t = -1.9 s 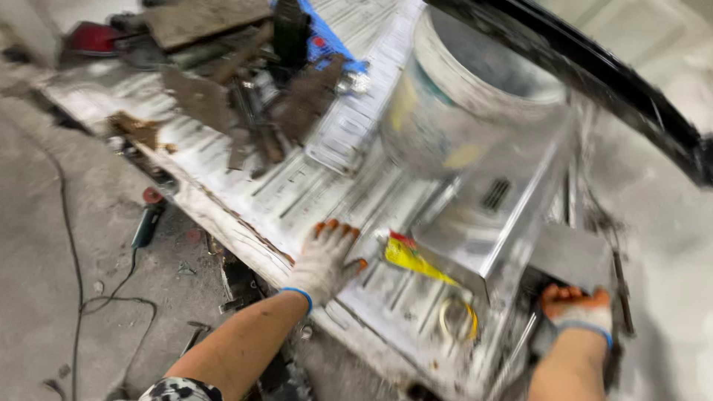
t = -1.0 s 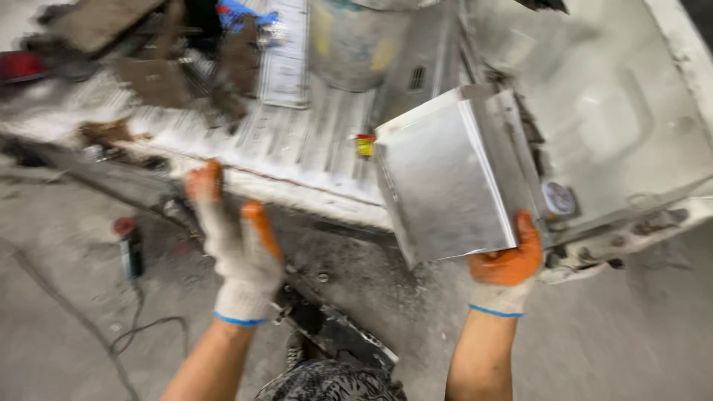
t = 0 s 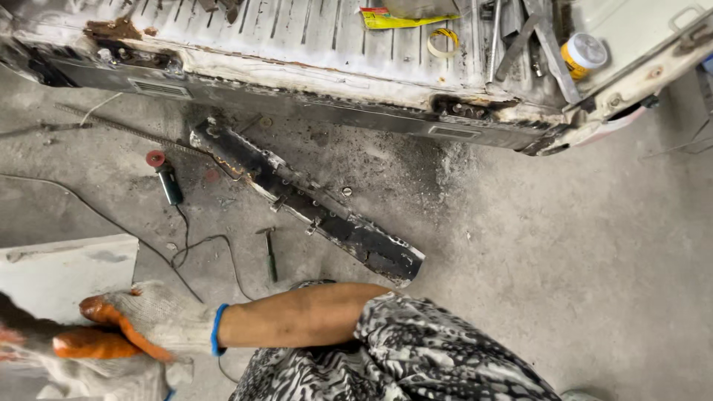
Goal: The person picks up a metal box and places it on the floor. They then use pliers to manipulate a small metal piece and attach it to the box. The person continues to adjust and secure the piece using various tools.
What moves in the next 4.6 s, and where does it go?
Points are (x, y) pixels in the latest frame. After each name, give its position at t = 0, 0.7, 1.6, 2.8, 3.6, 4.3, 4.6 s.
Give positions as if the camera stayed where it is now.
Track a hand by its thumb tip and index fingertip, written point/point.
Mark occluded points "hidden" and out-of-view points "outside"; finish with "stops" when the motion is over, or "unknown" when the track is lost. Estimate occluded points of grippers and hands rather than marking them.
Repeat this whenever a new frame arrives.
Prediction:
bent sheet metal box: (69, 284) (129, 345) outside hidden hidden hidden hidden
left hand: (113, 269)/(93, 253) outside outside unknown
right hand: (117, 298)/(103, 310) (129, 252)/(125, 258) outside unknown

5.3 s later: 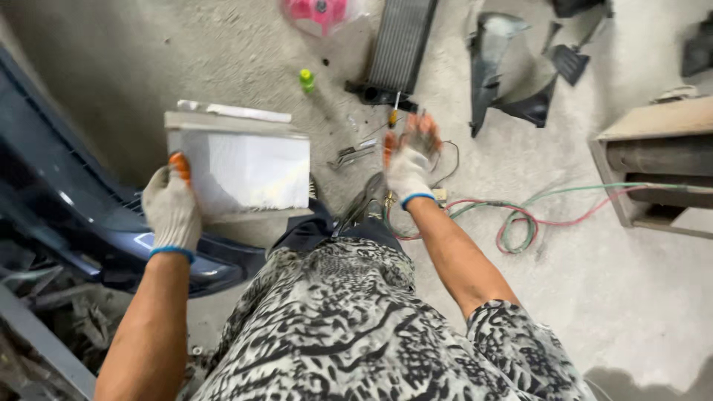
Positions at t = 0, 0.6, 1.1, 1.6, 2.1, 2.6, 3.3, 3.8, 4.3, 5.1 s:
bent sheet metal box: (239, 165) (327, 187) (289, 200) (247, 175) (267, 155) (282, 140) (293, 139) (310, 133) (313, 133) (298, 142)
left hand: (174, 162)/(179, 168) (252, 172)/(244, 174) (221, 194)/(217, 202) (184, 185)/(202, 187) (224, 157)/(238, 171) (256, 149)/(255, 154) (280, 159)/(279, 163) (305, 154)/(309, 149) (296, 156)/(292, 146) (268, 134)/(251, 132)
right hand: (382, 139)/(409, 113) (399, 158)/(420, 118) (417, 210)/(421, 197) (391, 259)/(394, 260) (400, 225)/(398, 214) (328, 168)/(318, 151) (330, 139)/(333, 128) (355, 118)/(336, 120) (337, 141)/(335, 142) (303, 158)/(290, 176)

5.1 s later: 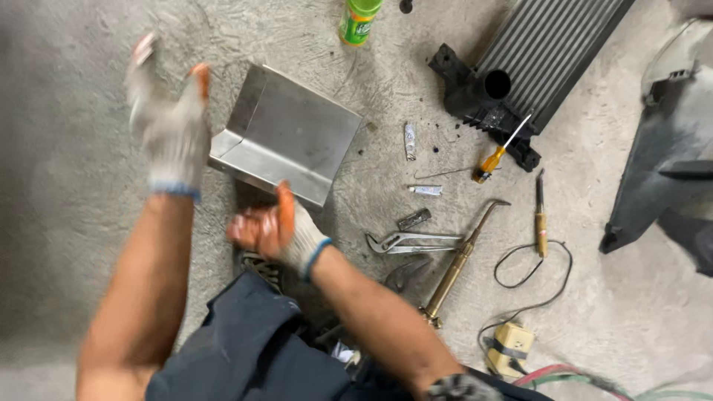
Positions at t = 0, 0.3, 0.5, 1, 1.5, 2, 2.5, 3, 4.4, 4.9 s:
bent sheet metal box: (286, 136) (286, 136) (271, 130) (260, 157) (256, 143) (264, 143) (256, 119) (293, 141) stops
crumpled silver glue tube: (410, 141) (410, 141) (410, 141) (410, 141) (410, 141) (410, 141) (410, 141) (403, 130) (303, 207) (322, 216)
left hand: (200, 70)/(145, 40) (259, 189)/(270, 198) (275, 163)/(276, 177) (243, 186)/(235, 191) (238, 170)/(233, 158) (246, 154)/(235, 176) (225, 115)/(198, 108) (264, 131)/(247, 116) (302, 212)/(304, 213) (248, 188)/(210, 171)
right hand: (276, 174)/(227, 206) (347, 141)/(332, 128) (305, 114)/(290, 90) (252, 191)/(243, 146) (248, 169)/(253, 124) (261, 155)/(271, 113) (440, 137)/(448, 129) (400, 141)/(420, 130) (306, 230)/(299, 224) (316, 218)/(308, 219)

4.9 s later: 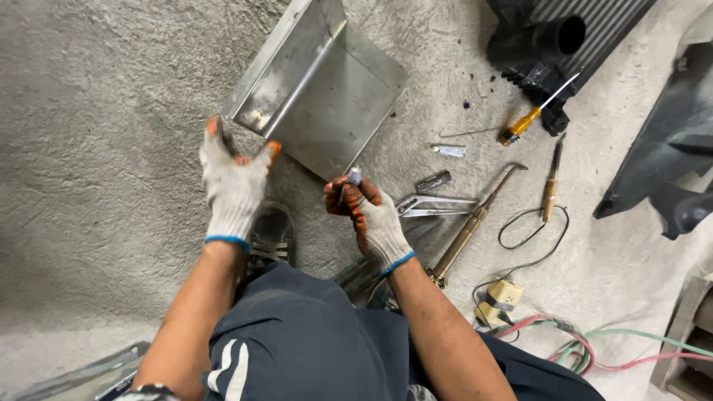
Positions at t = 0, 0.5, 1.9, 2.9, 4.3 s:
crumpled silver glue tube: (352, 182) (339, 188) (353, 161) (375, 155) (363, 167)
silver slip-joint pliers: (432, 207) (432, 207) (418, 211) (485, 260) (409, 217)
left hand: (270, 146)/(221, 120) (309, 187)/(308, 178) (348, 151)/(352, 156) (367, 157)/(371, 153) (360, 182)/(360, 161)
right hand: (350, 186)/(338, 185) (345, 186)/(329, 191) (455, 225)/(457, 206) (476, 295)/(446, 278) (428, 260)/(424, 240)

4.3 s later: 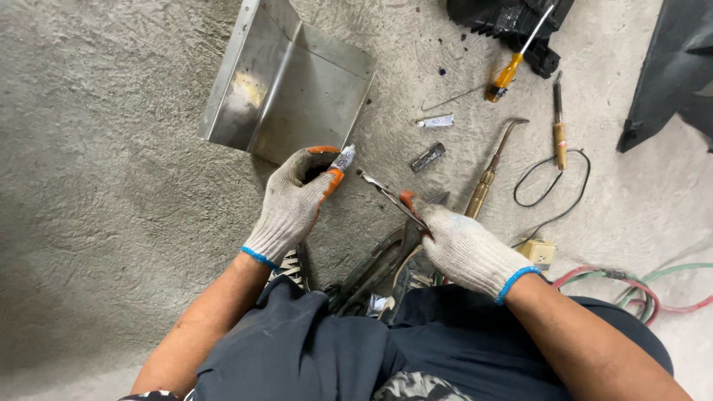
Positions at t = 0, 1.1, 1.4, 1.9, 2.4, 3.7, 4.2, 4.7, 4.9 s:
crumpled silver glue tube: (342, 160) (342, 155) (333, 167) (335, 173) (333, 176) (319, 161) (328, 165) (342, 168) (335, 176)
silver slip-joint pliers: (392, 198) (387, 184) (377, 189) (372, 196) (376, 199) (352, 184) (362, 192) (378, 191) (371, 197)
left hand: (336, 175)/(334, 155) (336, 174)/(324, 149) (338, 182)/(336, 157) (339, 178)/(336, 166) (338, 178)/(335, 168) (320, 173)/(309, 150) (326, 177)/(316, 154) (344, 178)/(337, 163) (338, 189)/(336, 186)
right hand: (425, 235)/(419, 217) (415, 224)/(406, 179) (406, 231)/(398, 190) (400, 234)/(391, 196) (398, 230)/(393, 214) (367, 215)/(362, 177) (376, 216)/(372, 193) (395, 220)/(393, 210) (394, 225)/(389, 215)

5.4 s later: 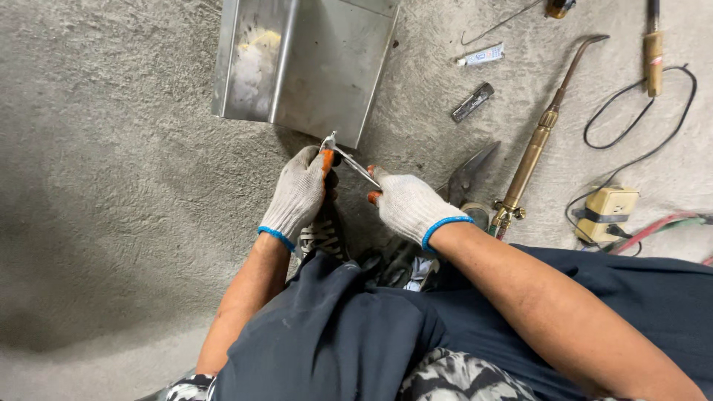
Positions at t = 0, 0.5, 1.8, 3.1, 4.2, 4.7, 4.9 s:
left hand: (329, 153)/(335, 166) (333, 145)/(337, 156) (335, 142)/(334, 151) (339, 146)/(341, 153) (332, 139)/(334, 145) stops
right hand: (375, 195)/(376, 172) (371, 190)/(375, 168) (367, 182)/(374, 182) (392, 189)/(386, 160) (372, 188)/(376, 162) (365, 188)/(369, 179) (363, 186)/(369, 184)

